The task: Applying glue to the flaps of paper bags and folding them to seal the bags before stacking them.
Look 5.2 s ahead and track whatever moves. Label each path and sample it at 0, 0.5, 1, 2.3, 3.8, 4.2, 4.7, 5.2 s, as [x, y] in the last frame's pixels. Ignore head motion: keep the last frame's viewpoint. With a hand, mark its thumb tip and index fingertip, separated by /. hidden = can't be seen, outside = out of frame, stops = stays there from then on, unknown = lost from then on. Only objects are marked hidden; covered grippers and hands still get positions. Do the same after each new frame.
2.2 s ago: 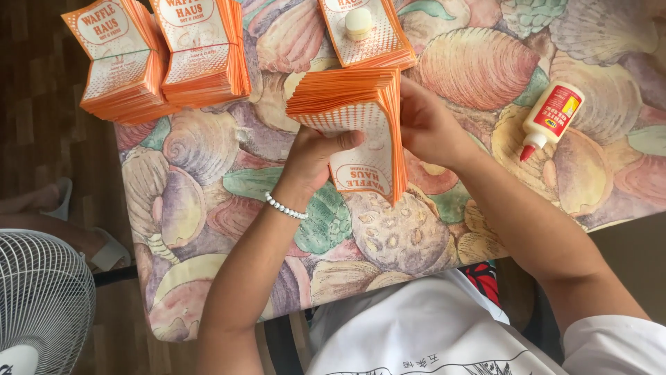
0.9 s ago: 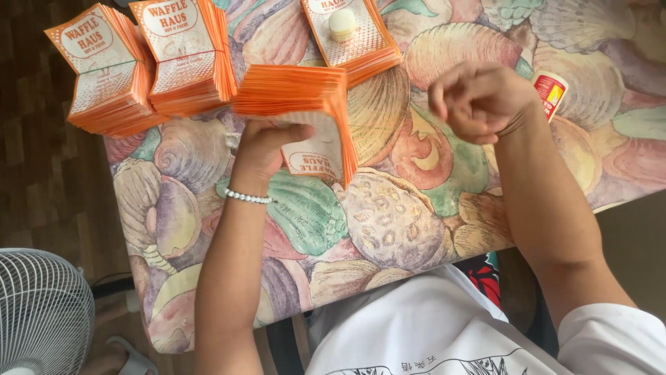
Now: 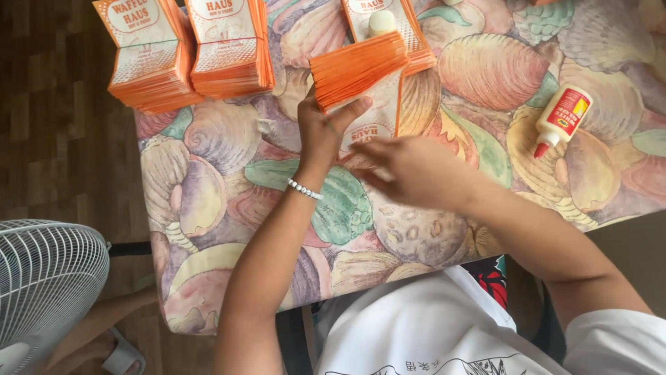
thick bundle of orange and white paper bags: [364, 92] [372, 103] [379, 102] [313, 40] [291, 23] [292, 35] stops
left hand: [374, 100]/[358, 88] [379, 121]/[369, 102] [374, 117]/[375, 105] [290, 119]/[275, 102] [305, 78]/[293, 62] [362, 45]/[360, 38] [381, 42]/[361, 48] [376, 41]/[350, 43]
right hand: [360, 167]/[352, 155] [385, 111]/[388, 82] [406, 118]/[413, 61] [332, 14]/[335, 15] [302, 72]/[297, 27] [408, 14]/[427, 21] [392, 16]/outside [382, 24]/[396, 19]

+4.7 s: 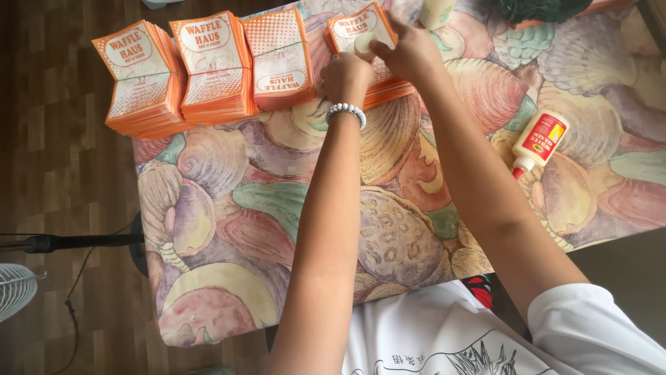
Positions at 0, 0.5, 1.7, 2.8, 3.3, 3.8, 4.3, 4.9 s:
loose stack of orange and white paper bags: [366, 50] [361, 52] [364, 35] [364, 52] [363, 44] [365, 57] [363, 64] [367, 68]
small round cream jar: [365, 44] [366, 45] [419, 33] stops
left hand: [366, 63]/[347, 67] [360, 63]/[335, 64] [357, 54]/[344, 26] [352, 72]/[334, 57] [358, 69]/[345, 57] [353, 94]/[349, 80] [351, 89]/[349, 87] [352, 92]/[350, 92]
right hand: [373, 40]/[390, 14] [364, 47]/[379, 41] [388, 26]/outside [378, 50]/[382, 54] [371, 86]/[366, 81] [378, 77]/[382, 75] [369, 86]/[367, 88] [389, 78]/[373, 80]

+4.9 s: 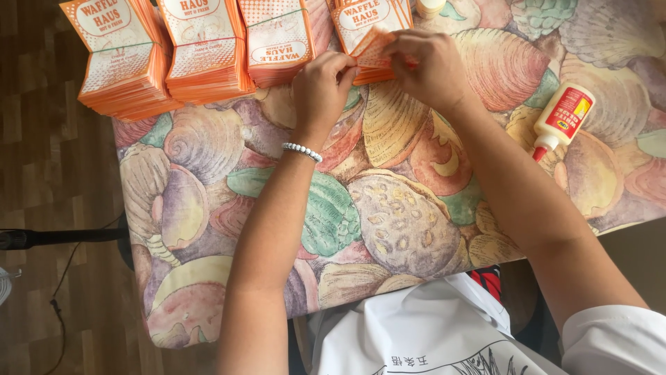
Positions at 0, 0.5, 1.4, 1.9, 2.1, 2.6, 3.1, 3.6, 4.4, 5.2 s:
loose stack of orange and white paper bags: [375, 40] [376, 54] [376, 56] [377, 62] [377, 64] [376, 65] [372, 69] [372, 70] [371, 70] [374, 64]
thin batch of orange and white paper bags: hidden [376, 20] [379, 32] [375, 25] [377, 34] [372, 30] [376, 36] [374, 35] [369, 38] [367, 33]
left hand: [357, 68]/[354, 69] [359, 68]/[352, 71] [359, 66]/[356, 69] [359, 65]/[356, 65] [360, 65]/[356, 68] [359, 65]/[354, 67] [362, 65]/[357, 67] [358, 65]/[354, 27] [364, 70]/[355, 73] [356, 69]/[357, 68]
right hand: [399, 51]/[380, 54] [411, 37]/[397, 39] [387, 64]/[373, 62] [405, 38]/[392, 38] [377, 70]/[369, 59] [409, 39]/[391, 40] [380, 66]/[371, 63] [393, 60]/[370, 57] [387, 69]/[370, 61] [412, 46]/[387, 49]

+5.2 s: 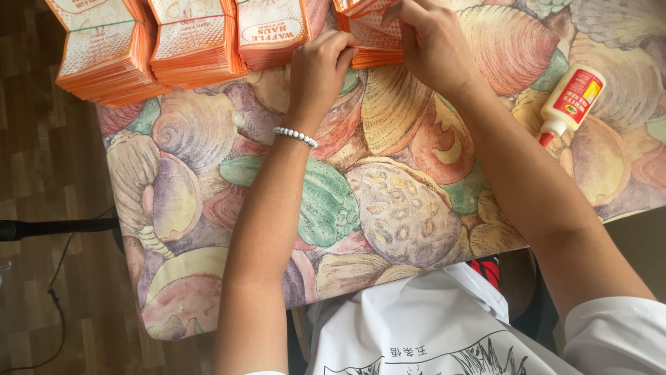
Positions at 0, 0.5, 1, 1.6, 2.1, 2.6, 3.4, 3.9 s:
loose stack of orange and white paper bags: [375, 44] [372, 49] [384, 25] [389, 20] stops
thin batch of orange and white paper bags: [367, 8] [374, 16] [384, 37] [399, 70] [394, 100] [346, 73] [433, 110] [469, 89]
small round cream jar: hidden hidden hidden hidden hidden outside [385, 22] [385, 22]
white glue bottle with red label: [573, 99] [573, 99] [573, 99] [573, 99] [573, 99] [573, 99] [574, 101] [614, 91]
left hand: [356, 49]/[357, 48] [356, 47]/[355, 46] [380, 59]/[365, 36] [390, 91]/[380, 75] [384, 118]/[371, 130] [358, 104]/[357, 104] [423, 133]/[426, 119] [459, 113]/[455, 112]
right hand: [416, 23]/[389, 27] [387, 41]/[389, 40] unknown

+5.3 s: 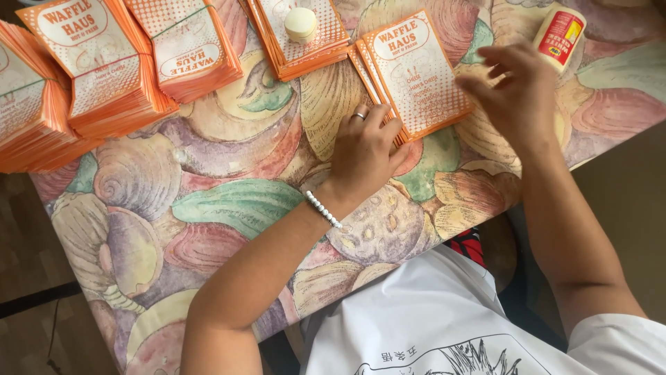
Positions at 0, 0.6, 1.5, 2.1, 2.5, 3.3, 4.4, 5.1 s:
thin batch of orange and white paper bags: [413, 77] [396, 89] [383, 49] stops
single Waffle Haus paper bag: hidden [435, 57] [404, 97] [413, 115] [413, 116] [414, 117] [406, 122] [408, 125]
white glue bottle with red label: [559, 39] [559, 39] [559, 39] [551, 43] [601, 90] [458, 213] [455, 183] [464, 188]
left hand: [412, 146]/[397, 128] [412, 148]/[394, 130] [371, 140]/[372, 141] [380, 178]/[381, 160] [381, 178]/[400, 153] [384, 181]/[401, 160] [390, 193]/[406, 160] [390, 193]/[407, 162]
right hand: [456, 79]/[475, 54] [477, 83]/[487, 90] [438, 143]/[440, 107] [540, 46]/[578, 63] [577, 95]/[608, 56] [441, 216]/[442, 192] [429, 180]/[445, 172] [437, 180]/[457, 174]

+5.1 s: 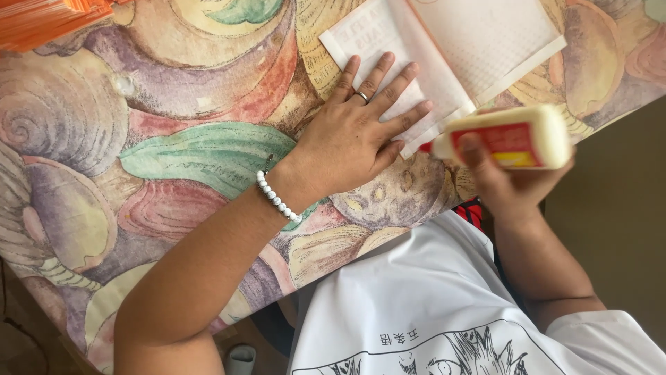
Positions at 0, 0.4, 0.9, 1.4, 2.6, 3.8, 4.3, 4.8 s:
single Waffle Haus paper bag: [439, 54] [436, 57] [436, 59] [437, 58] [399, 108] [305, 75] [304, 85] [300, 90]
white glue bottle with red label: [503, 140] [549, 107] [555, 104] [523, 132] outside [424, 153] [408, 161] [392, 168]
left hand: [406, 144]/[432, 104] [405, 146]/[434, 103] [405, 146]/[434, 104] [407, 143]/[434, 103] [383, 174]/[410, 125] [353, 152]/[348, 98] [339, 175]/[348, 124] [336, 174]/[346, 124]
right hand: [468, 128]/[491, 122] [520, 95]/[586, 107] [527, 91]/[582, 99] [487, 121]/[504, 114] outside/[654, 84] [388, 155]/[405, 134] [386, 160]/[405, 133] [376, 161]/[393, 141]

